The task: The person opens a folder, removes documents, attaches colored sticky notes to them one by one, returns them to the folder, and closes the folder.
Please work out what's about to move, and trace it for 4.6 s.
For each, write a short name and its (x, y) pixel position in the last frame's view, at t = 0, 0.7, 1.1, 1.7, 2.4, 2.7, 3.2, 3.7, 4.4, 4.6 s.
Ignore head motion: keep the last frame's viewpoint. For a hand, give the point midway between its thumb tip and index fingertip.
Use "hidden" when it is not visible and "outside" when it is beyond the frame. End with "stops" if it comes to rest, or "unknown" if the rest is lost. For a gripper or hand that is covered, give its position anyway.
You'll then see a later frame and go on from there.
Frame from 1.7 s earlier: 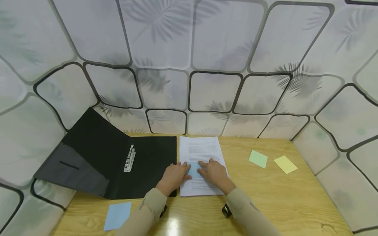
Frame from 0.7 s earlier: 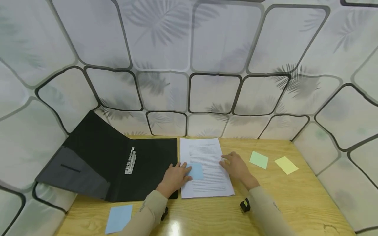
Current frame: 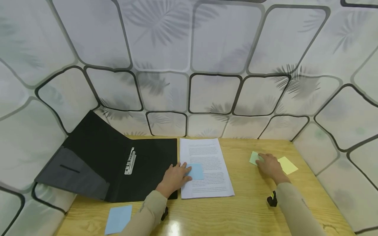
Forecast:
green sticky note pad: (255, 158) (254, 163) (249, 162) (214, 168) (198, 171) (196, 171) (194, 171) (195, 171) (196, 173) (195, 174)
left hand: (191, 173) (191, 173) (191, 171) (196, 164) (191, 165) (189, 166) stops
right hand: (257, 158) (257, 159) (251, 154) (214, 158) (198, 164) (196, 170) (198, 167) (199, 166) stops

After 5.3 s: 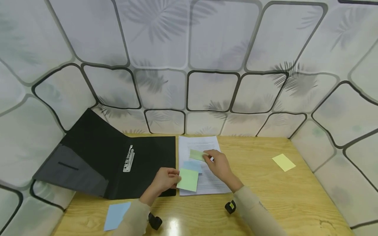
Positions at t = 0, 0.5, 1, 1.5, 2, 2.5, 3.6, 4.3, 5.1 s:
green sticky note pad: (188, 180) (168, 194) (151, 211) stops
single green sticky note: (197, 155) (197, 156) (197, 155) (196, 156) (198, 155) (196, 156) (202, 159) (210, 166) (212, 172)
left hand: (181, 175) (161, 191) (144, 208) (145, 208) (142, 206) (167, 172) (195, 159) (201, 170) (207, 177)
right hand: (202, 155) (202, 155) (201, 155) (201, 156) (202, 156) (201, 157) (209, 158) (213, 159) (216, 165)

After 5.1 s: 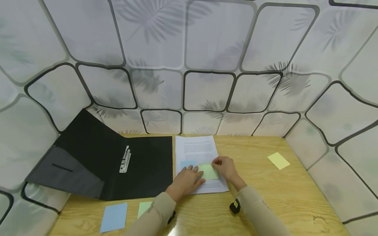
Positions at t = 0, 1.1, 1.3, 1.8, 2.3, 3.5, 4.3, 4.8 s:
white printed paper page: (199, 163) (199, 163) (199, 163) (199, 163) (198, 159) (160, 149) (149, 157) (150, 157)
left hand: (204, 176) (203, 176) (204, 178) (205, 182) (203, 180) (142, 167) (131, 180) (131, 174)
right hand: (212, 164) (209, 166) (214, 166) (214, 165) (222, 156) (215, 169) stops

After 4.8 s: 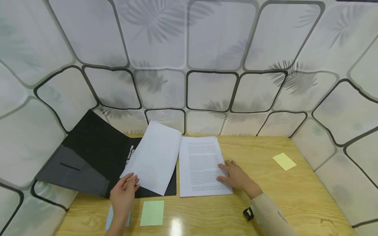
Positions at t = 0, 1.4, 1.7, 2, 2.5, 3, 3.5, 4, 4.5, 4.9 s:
yellow sticky note pad: (285, 161) (285, 161) (285, 161) (281, 159) (281, 159) (274, 159) (273, 160) (268, 163) (244, 159) (224, 162)
left hand: (135, 173) (188, 183) (188, 182) (188, 183) (188, 183) (188, 183) (189, 183) (188, 182) (188, 182) (188, 174)
right hand: (218, 171) (257, 157) (277, 158) (285, 160) (284, 158) (277, 161) (280, 162) (274, 161) (250, 156) (229, 155)

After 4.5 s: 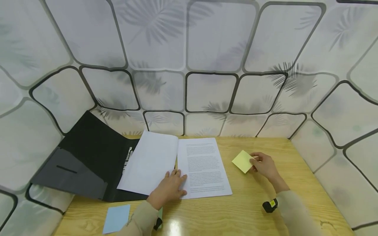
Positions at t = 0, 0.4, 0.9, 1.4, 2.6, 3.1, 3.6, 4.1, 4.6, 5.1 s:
yellow sticky note pad: (243, 161) (223, 164) (201, 171) (195, 170) (193, 171) (196, 179) (188, 198) (184, 211) stops
single yellow sticky note: hidden hidden hidden hidden (192, 162) (195, 161) (198, 154) (197, 155) (197, 155) (195, 158)
left hand: (187, 184) (187, 177) (194, 163) (188, 165) (186, 165) (190, 175) (183, 194) (177, 211) (174, 209) (182, 165)
right hand: (250, 158) (228, 157) (205, 163) (197, 171) (198, 164) (202, 164) (205, 160) (204, 162) (205, 162) (203, 164)

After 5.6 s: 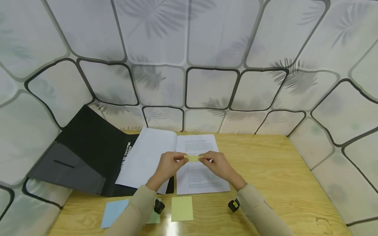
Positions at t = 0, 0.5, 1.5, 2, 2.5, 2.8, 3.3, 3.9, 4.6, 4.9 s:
left hand: (188, 158) (187, 160) (192, 165) (192, 165) (191, 165) (191, 164) (191, 164) (156, 157) (120, 162) (120, 164)

